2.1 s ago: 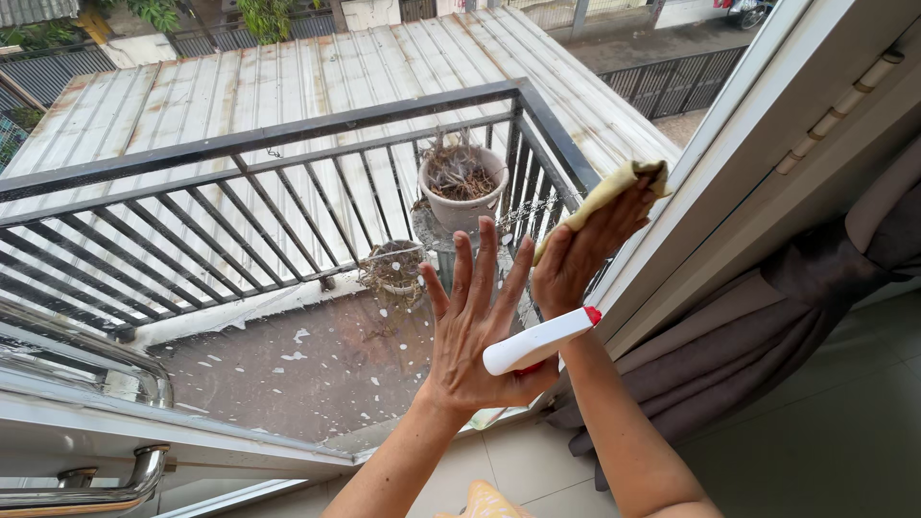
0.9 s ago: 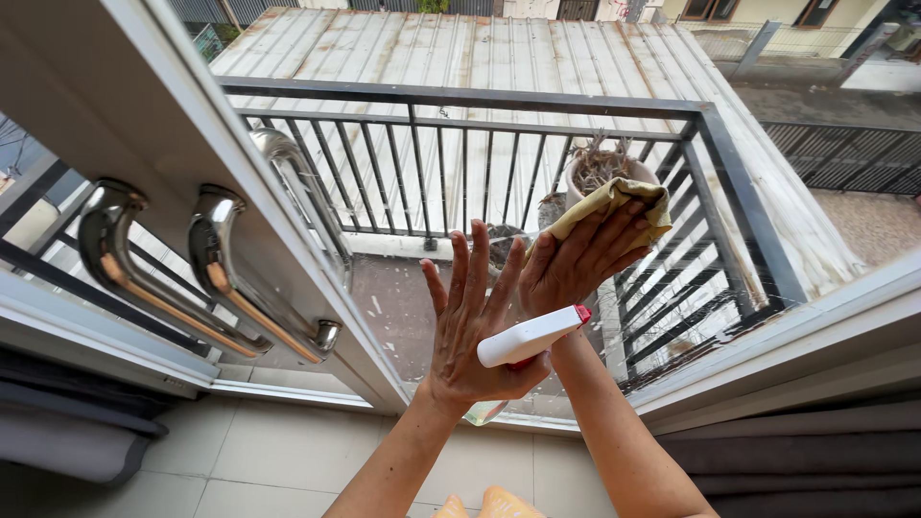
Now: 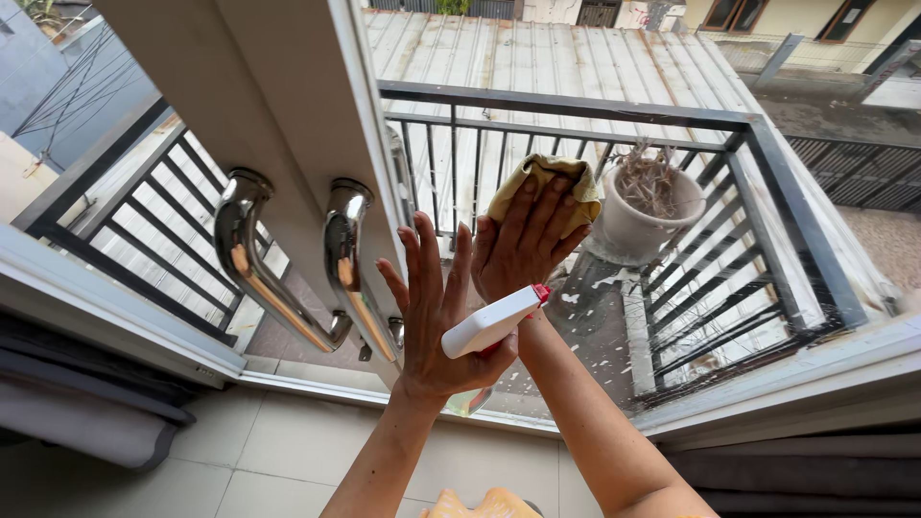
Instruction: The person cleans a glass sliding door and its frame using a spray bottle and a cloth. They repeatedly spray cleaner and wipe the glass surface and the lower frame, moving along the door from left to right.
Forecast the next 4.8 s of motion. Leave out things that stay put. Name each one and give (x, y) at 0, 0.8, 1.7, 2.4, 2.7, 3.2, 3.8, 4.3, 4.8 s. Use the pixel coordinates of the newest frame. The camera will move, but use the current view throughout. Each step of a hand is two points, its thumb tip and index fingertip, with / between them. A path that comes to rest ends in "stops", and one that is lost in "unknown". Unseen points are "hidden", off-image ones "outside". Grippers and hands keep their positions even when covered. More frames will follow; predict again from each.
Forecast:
spray bottle with white head and red nozzle: (491, 325) (470, 362) (484, 350) (493, 354) (502, 353) (478, 371) (474, 370) (499, 361) (538, 359)
yellow cleaning cloth: (547, 184) (459, 187) (445, 243) (501, 259) (518, 260) (501, 246) (452, 253) (521, 248) (602, 260)
left hand: (524, 332)/(455, 230) (492, 356)/(411, 274) (499, 340)/(425, 278) (506, 345)/(494, 291) (517, 344)/(508, 291) (493, 361)/(481, 306) (492, 360)/(476, 305) (515, 353)/(507, 298) (555, 353)/(559, 300)
right hand: (486, 218)/(534, 184) (439, 230)/(423, 196) (455, 277)/(416, 255) (508, 291)/(482, 266) (515, 290)/(501, 261) (502, 279)/(475, 249) (455, 296)/(419, 271) (494, 278)/(499, 248) (556, 286)/(577, 258)

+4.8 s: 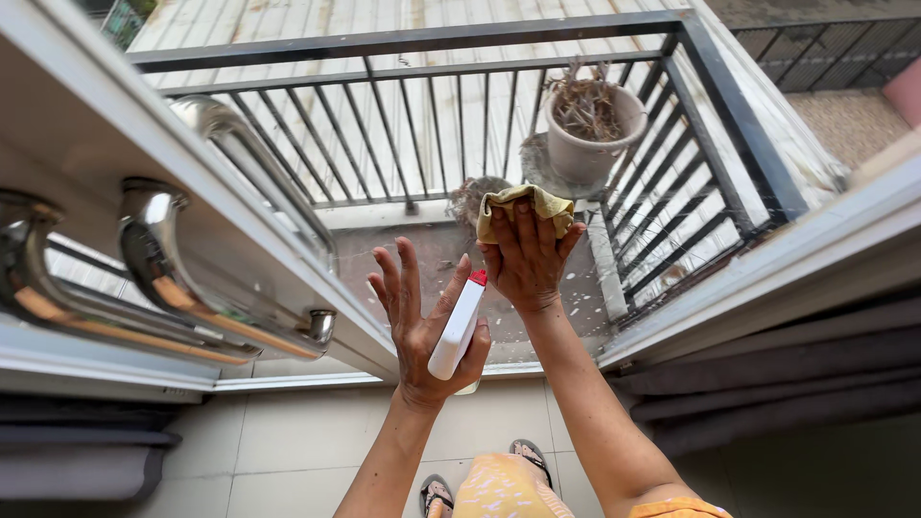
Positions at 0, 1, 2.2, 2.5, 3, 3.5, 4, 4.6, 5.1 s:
spray bottle with white head and red nozzle: (456, 329) (623, 306) (738, 307) (729, 317) (696, 327) (633, 340) (557, 347) (453, 360) (386, 384)
yellow cleaning cloth: (525, 204) (701, 200) (862, 197) (831, 219) (755, 243) (662, 243) (582, 240) (474, 248) (420, 238)
left hand: (476, 318)/(466, 262) (635, 301)/(658, 242) (745, 306)/(784, 248) (735, 312)/(773, 260) (699, 318)/(729, 269) (641, 330)/(661, 282) (570, 338)/(577, 288) (465, 345)/(458, 298) (401, 367)/(380, 321)
right hand: (484, 241)/(498, 207) (651, 235)/(680, 200) (817, 211)/(903, 193) (781, 232)/(857, 219) (712, 261)/(779, 248) (613, 261)/(676, 242) (525, 265)/(578, 243) (428, 277)/(465, 252) (377, 269)/(408, 235)

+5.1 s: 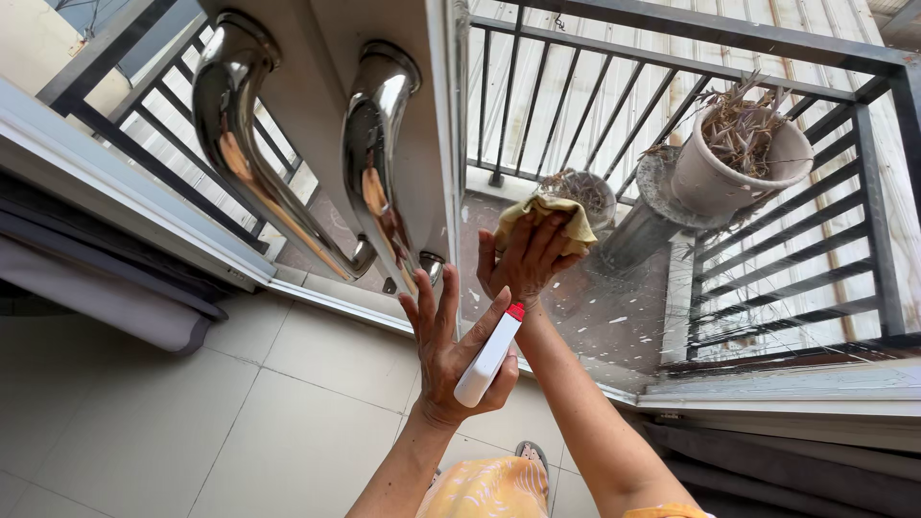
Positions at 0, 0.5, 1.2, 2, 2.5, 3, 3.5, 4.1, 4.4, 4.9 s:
spray bottle with white head and red nozzle: (489, 358) (462, 364) (492, 370) (588, 376) (653, 383) (692, 398) (732, 413) (761, 426) (738, 427) (668, 411)
yellow cleaning cloth: (545, 216) (502, 206) (532, 251) (620, 283) (681, 304) (737, 322) (838, 350) (898, 380) (842, 379) (763, 349)
left hand: (505, 346)/(506, 292) (480, 353)/(477, 299) (513, 361)/(512, 313) (605, 366)/(608, 320) (668, 376)/(681, 332) (707, 391)/(723, 351) (743, 407)/(766, 369) (770, 420)/(798, 386) (747, 423)/(770, 386) (681, 406)/(697, 372)
right hand: (486, 233)/(535, 209) (484, 237)/(475, 205) (534, 287)/(506, 269) (613, 304)/(587, 284) (650, 318)/(651, 295) (692, 330)/(711, 307) (775, 346)/(861, 352) (844, 372)/(919, 393) (800, 371)/(851, 384) (714, 351)/(771, 353)

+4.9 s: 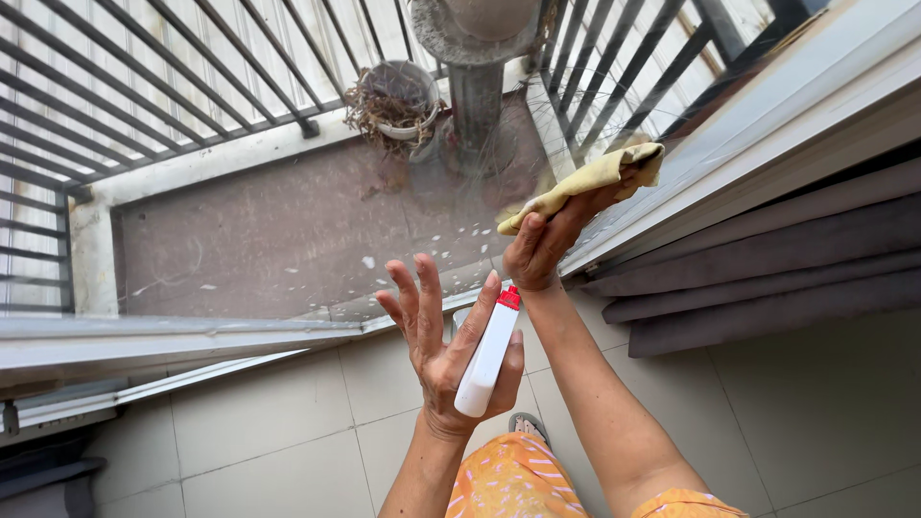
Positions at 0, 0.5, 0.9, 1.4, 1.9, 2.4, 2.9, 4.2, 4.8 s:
spray bottle with white head and red nozzle: (486, 355) (371, 394) (276, 427) (207, 464) (195, 467) (243, 426) (331, 391) (510, 335) (541, 321)
yellow cleaning cloth: (586, 180) (446, 213) (334, 232) (190, 246) (193, 268) (275, 286) (373, 258) (600, 208) (637, 204)
left hand: (507, 331)/(496, 279) (392, 364)/(369, 317) (303, 393)/(265, 353) (234, 426)/(183, 391) (223, 429)/(157, 399) (266, 393)/(191, 372) (349, 362)/(294, 332) (525, 318)/(511, 273) (555, 304)/(547, 259)
right hand: (535, 219)/(599, 178) (399, 260)/(467, 209) (277, 273)/(328, 240) (185, 302)/(147, 267) (206, 314)/(162, 303) (300, 317)/(251, 318) (395, 290)/(355, 287) (608, 236)/(581, 230) (609, 227)/(618, 200)

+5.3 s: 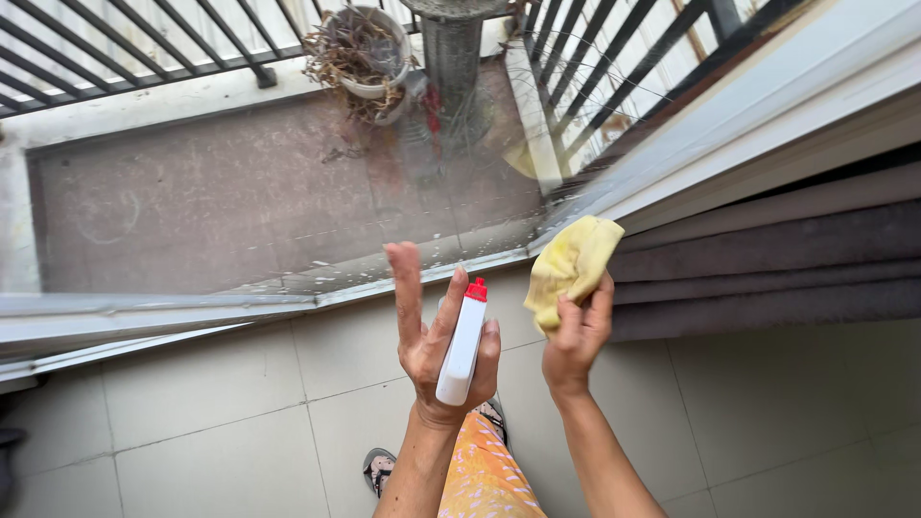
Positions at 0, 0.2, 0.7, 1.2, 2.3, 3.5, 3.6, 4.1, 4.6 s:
spray bottle with white head and red nozzle: (462, 347) (438, 371) (409, 413) (349, 423) outside (342, 376) (362, 367) (455, 340) (513, 315)
yellow cleaning cloth: (571, 269) (527, 297) (436, 330) (355, 313) (28, 272) (393, 219) (417, 213) (525, 189) (620, 169)
left hand: (486, 321)/(461, 270) (463, 344)/(445, 294) (437, 389)/(425, 344) (377, 399)/(361, 365) (105, 492)/(1, 484) (366, 346)/(310, 302) (384, 338)/(333, 292) (476, 317)/(451, 266) (533, 296)/(519, 245)
right hand: (566, 293)/(585, 251) (556, 300)/(549, 263) (486, 326)/(456, 312) (391, 365)/(390, 334) (68, 322)/outside (411, 248)/(345, 244) (434, 242)/(373, 238) (534, 216)/(487, 213) (618, 200)/(582, 180)

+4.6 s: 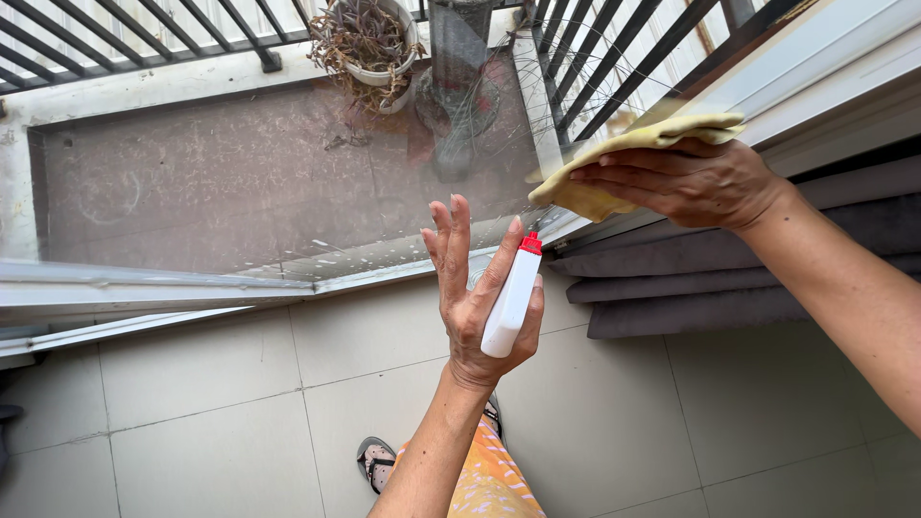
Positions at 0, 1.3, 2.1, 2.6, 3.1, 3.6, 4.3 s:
spray bottle with white head and red nozzle: (511, 298) (470, 292) (335, 335) (213, 369) (126, 407) (160, 385) (218, 332)
yellow cleaning cloth: (626, 155) (565, 191) (456, 207) (335, 234) (215, 237) (159, 242) (208, 220)
left hand: (532, 280)/(520, 225) (493, 276)/(479, 225) (357, 310)/(327, 267) (236, 344)/(188, 305) (154, 378)/(89, 347) (187, 365)/(143, 342) (243, 315)/(211, 293)
right hand: (623, 188)/(587, 166) (535, 203)/(575, 190) (431, 221)/(465, 206) (325, 250)/(343, 228) (232, 264)/(212, 236) (167, 261)/(126, 247) (252, 254)/(218, 258)

